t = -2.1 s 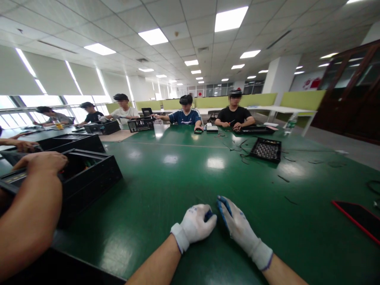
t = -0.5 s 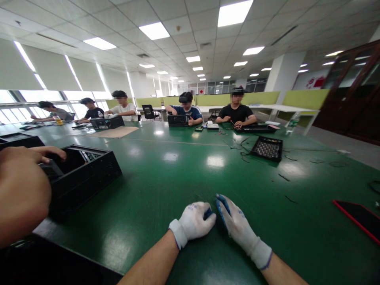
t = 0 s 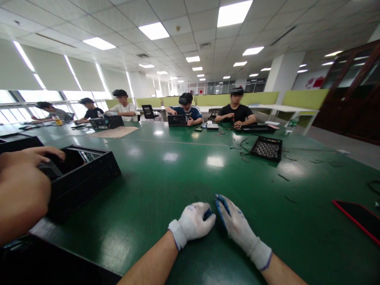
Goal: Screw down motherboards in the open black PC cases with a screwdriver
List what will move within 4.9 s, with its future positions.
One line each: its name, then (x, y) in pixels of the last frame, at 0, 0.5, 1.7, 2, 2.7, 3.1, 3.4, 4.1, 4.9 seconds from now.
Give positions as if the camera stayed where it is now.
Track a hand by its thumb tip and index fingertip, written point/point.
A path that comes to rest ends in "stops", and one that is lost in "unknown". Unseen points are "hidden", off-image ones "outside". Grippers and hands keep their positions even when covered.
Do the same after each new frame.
black PC case with black motherboard: (178, 120) (178, 120) (178, 120) (178, 120) (178, 120) (178, 120) (178, 120) (180, 139) (183, 146)
left hand: (214, 215)/(208, 218) (214, 215)/(207, 218) (215, 216)/(208, 218) (214, 216)/(208, 218) (214, 215)/(208, 218) (214, 215)/(208, 217) (205, 204)/(203, 208) (182, 154)/(180, 149) (180, 152)/(182, 146)

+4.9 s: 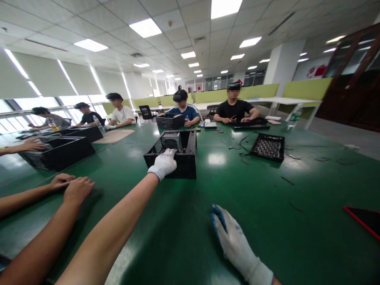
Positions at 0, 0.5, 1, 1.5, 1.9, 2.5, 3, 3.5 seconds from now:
black PC case with black motherboard: (172, 154) (160, 222) outside outside outside outside outside outside
black CPU cooler fan with logo: hidden (151, 268) (151, 268) (151, 268) (151, 268) (151, 268) (181, 233) outside
left hand: (173, 159)/(175, 151) (165, 242)/(177, 224) outside outside outside outside outside outside
right hand: (214, 217)/(213, 207) (207, 211)/(202, 200) outside (221, 269)/(223, 274) outside outside/(191, 262) (193, 250)/(182, 210) outside/(189, 244)

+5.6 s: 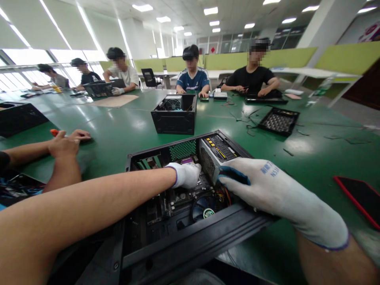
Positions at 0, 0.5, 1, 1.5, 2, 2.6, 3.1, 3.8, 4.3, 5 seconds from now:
black PC case with black motherboard: hidden (195, 199) (195, 197) (195, 197) (196, 198) (195, 199) (195, 199) (194, 202) (178, 210) (109, 202)
left hand: (194, 184)/(196, 174) (198, 183)/(197, 173) (200, 182)/(195, 175) (200, 181)/(195, 174) (199, 180)/(195, 170) (200, 182)/(196, 174) (198, 182)/(193, 171) (200, 186)/(195, 176) (203, 182)/(199, 170) (144, 197)/(152, 194)

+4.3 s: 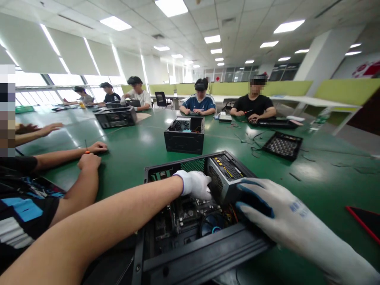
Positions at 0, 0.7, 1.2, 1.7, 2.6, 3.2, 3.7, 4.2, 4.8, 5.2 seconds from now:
black PC case with black motherboard: (199, 214) (166, 199) (118, 167) (93, 159) stops
black PC case with green motherboard: (185, 135) (185, 135) (185, 135) (183, 135) (187, 156) (202, 199) (211, 221) (211, 221) (210, 223) (209, 220)
light blue CPU cooler fan: hidden hidden hidden (180, 131) (180, 131) (180, 131) (180, 131) (202, 189) (203, 189) (224, 189)
left hand: (211, 199)/(207, 187) (167, 204)/(171, 203) (181, 216)/(183, 218) (172, 209)/(174, 210) (172, 208)/(173, 211) (189, 213)/(183, 215) (190, 249)/(181, 253) (190, 248)/(182, 251) stops
right hand: (244, 206)/(239, 188) (219, 218)/(216, 171) (142, 167)/(155, 145) (181, 143)/(188, 132) (190, 163)/(199, 161) (214, 242)/(229, 240) (212, 226)/(219, 216) (209, 201)/(210, 204) (209, 210)/(207, 208) (219, 201)/(224, 198)

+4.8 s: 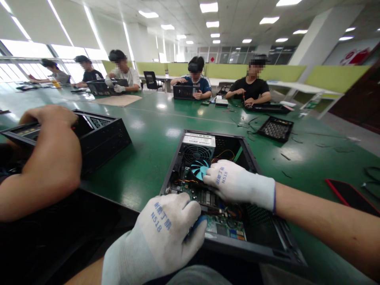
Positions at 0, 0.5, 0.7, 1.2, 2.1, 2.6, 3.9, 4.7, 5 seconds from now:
light blue CPU cooler fan: (202, 170) (223, 169) (218, 169) (229, 160) (228, 158) (226, 158) (225, 159) (223, 163) (222, 162)
left hand: (202, 220)/(194, 223) (203, 220)/(194, 223) (203, 220)/(195, 222) (204, 220)/(195, 223) (202, 220)/(194, 224) (201, 219)/(193, 223) (201, 219)/(194, 223) (191, 187)/(190, 190) (183, 195)/(186, 196)
right hand: (213, 188)/(211, 186) (223, 179)/(226, 177) (218, 185)/(225, 182) (223, 177)/(233, 178) (226, 165)/(229, 163) (223, 165)/(227, 159) (219, 171)/(221, 166) (221, 169)/(222, 164) (223, 171)/(222, 165)

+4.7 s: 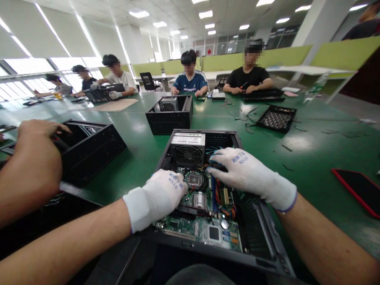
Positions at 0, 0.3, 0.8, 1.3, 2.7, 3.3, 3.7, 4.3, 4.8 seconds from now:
left hand: (179, 190)/(179, 192) (171, 198)/(176, 199) (172, 197)/(181, 197) (175, 200)/(183, 202) (194, 186)/(200, 179) (196, 182)/(196, 177) (198, 182)/(197, 178) (198, 184)/(199, 177) (195, 188)/(197, 178)

